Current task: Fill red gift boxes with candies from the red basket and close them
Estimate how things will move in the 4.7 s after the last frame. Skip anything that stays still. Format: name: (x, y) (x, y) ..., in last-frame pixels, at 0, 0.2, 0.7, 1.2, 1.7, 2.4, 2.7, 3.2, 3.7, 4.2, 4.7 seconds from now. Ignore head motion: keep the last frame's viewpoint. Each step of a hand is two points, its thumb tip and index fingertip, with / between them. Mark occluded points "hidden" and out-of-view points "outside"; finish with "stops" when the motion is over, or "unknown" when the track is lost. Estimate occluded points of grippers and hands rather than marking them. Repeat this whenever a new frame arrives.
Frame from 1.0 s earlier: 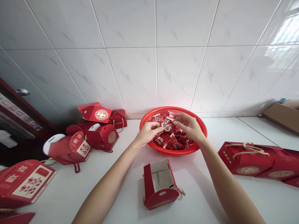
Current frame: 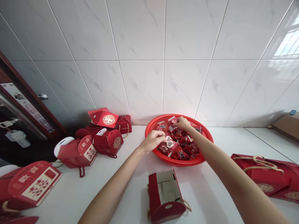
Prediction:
bunch of red candy packets: (171, 144) (170, 144) (170, 138) (170, 138) (169, 142) (170, 143) (169, 143) (161, 129) (163, 129) (162, 128) (159, 124)
left hand: (167, 140)/(161, 143) (167, 140)/(162, 143) (168, 135)/(162, 138) (167, 135)/(162, 138) (168, 137)/(169, 135) (172, 134)/(171, 138) (172, 137)/(170, 139) (160, 126)/(157, 127) (161, 127)/(158, 130) (160, 126)/(157, 128) (153, 123)/(151, 124)
right hand: (171, 121)/(173, 119) (170, 124)/(174, 119) (176, 122)/(177, 122) (179, 122)/(181, 124) (175, 128)/(181, 128) (174, 131)/(174, 130) (173, 131)/(171, 130) (185, 125)/(184, 125) (177, 134)/(176, 130) (180, 127)/(186, 122) (178, 127)/(182, 126)

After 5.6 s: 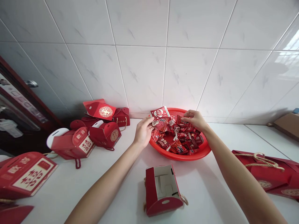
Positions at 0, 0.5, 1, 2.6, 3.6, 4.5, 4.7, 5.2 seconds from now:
left hand: (155, 117)/(152, 119) (156, 118)/(154, 119) (158, 118)/(155, 119) stops
right hand: (179, 118)/(184, 117) (186, 116)/(184, 116) (176, 127)/(185, 129) (190, 140)/(185, 144) (184, 137)/(184, 133) (162, 149)/(165, 146) (168, 138)/(169, 136) (165, 130)/(165, 127)

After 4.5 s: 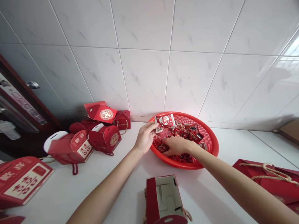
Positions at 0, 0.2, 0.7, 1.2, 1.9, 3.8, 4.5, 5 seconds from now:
right hand: (163, 156)/(166, 152) (170, 144)/(171, 141) (167, 135)/(167, 132) unknown

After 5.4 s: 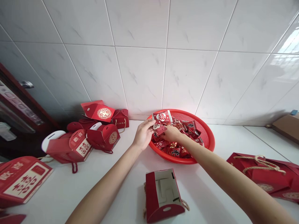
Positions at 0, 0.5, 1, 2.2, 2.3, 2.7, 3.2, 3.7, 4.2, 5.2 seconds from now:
bunch of red candy packets: (161, 122) (161, 121) (160, 121) (164, 128) (164, 128) (162, 124) (159, 120) stops
left hand: (157, 120)/(156, 122) (156, 120)/(155, 122) (156, 120)/(155, 121) (171, 132)/(168, 133) (169, 131)/(168, 135) (160, 121)/(157, 127) (157, 118)/(155, 121) stops
right hand: (161, 136)/(161, 135) (157, 139)/(156, 134) (159, 132)/(159, 130) (168, 115)/(170, 114) (168, 115)/(168, 115) (180, 122)/(180, 125) (175, 145)/(167, 135) (172, 134)/(174, 135) (184, 133)/(179, 135) (181, 128)/(178, 124)

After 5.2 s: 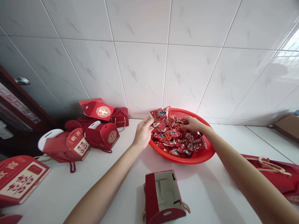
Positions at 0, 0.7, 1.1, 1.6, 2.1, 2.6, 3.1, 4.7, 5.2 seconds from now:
right hand: (182, 127)/(178, 123) (181, 124)/(180, 128) (182, 128)/(176, 129) (176, 133)/(166, 125) (174, 130)/(169, 130) (178, 127)/(170, 123) (180, 126)/(175, 126) (173, 129)/(170, 126) (173, 119)/(173, 120)

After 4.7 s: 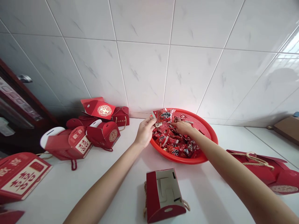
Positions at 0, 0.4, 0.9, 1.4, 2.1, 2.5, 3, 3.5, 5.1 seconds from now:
bunch of red candy packets: (163, 119) (163, 119) (163, 120) (171, 131) (184, 160) (189, 185) (179, 208) (160, 172) (160, 180)
small red and gold candy: hidden hidden (187, 114) (195, 130) hidden hidden hidden (187, 175) hidden
open red gift box: (164, 195) (164, 195) (164, 195) (164, 195) (164, 195) (164, 195) (164, 195) (157, 190) (157, 187)
left hand: (160, 118)/(157, 122) (160, 119)/(158, 122) (161, 120)/(160, 120) (164, 123)/(159, 129) (172, 147)/(161, 154) (178, 159)/(168, 163) (176, 182)/(165, 185) (159, 156)/(147, 164) (147, 185)/(141, 199)
right hand: (174, 129)/(170, 126) (174, 119)/(174, 120) (188, 118)/(188, 116) (194, 137)/(190, 124) (189, 139)/(189, 135) (175, 173)/(169, 164) (185, 192)/(188, 188) (184, 203)/(178, 186) (164, 200)/(181, 176)

